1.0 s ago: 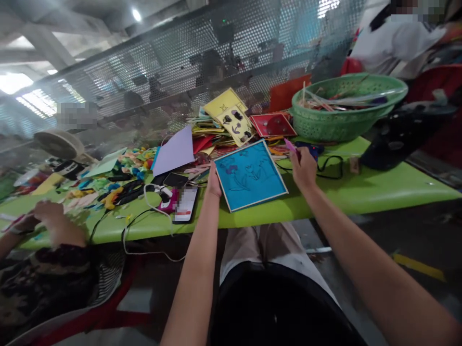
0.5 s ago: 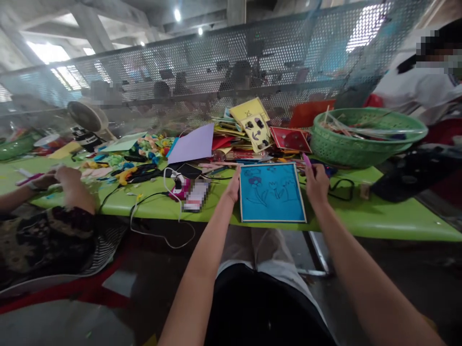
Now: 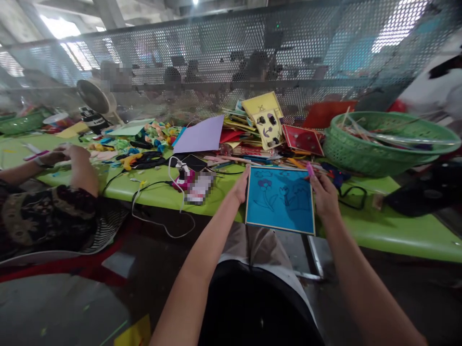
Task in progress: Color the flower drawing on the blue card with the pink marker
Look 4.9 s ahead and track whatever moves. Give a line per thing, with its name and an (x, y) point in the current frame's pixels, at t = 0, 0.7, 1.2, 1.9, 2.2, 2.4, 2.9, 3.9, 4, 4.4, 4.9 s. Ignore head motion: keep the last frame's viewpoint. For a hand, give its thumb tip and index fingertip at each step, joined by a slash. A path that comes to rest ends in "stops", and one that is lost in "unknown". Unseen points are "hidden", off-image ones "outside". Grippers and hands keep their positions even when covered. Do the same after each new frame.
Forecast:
pink marker: (311, 173) (325, 187) (281, 203) stops
left hand: (252, 167)/(269, 171) (254, 186)/(270, 191) (252, 184)/(269, 187) stops
right hand: (311, 176)/(307, 180) (320, 193)/(323, 190) (278, 207)/(275, 201) stops

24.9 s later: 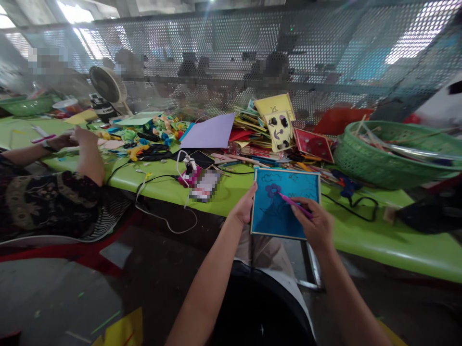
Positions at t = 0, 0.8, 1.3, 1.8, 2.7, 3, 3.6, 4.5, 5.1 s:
blue card with flower drawing: (287, 203) (287, 203) (287, 203) (286, 204) (286, 204) (284, 202) (281, 200) (278, 198) (269, 189)
pink marker: (296, 205) (295, 206) (296, 206) (295, 206) (296, 205) (301, 196) (287, 179) (281, 184) (320, 160)
right hand: (292, 206)/(289, 201) (292, 207)/(289, 202) (293, 206)/(290, 201) (293, 207)/(290, 201) (293, 206)/(291, 201) (302, 200)/(300, 194) (290, 182)/(286, 180) (284, 184)/(281, 183) (320, 164)/(314, 170)

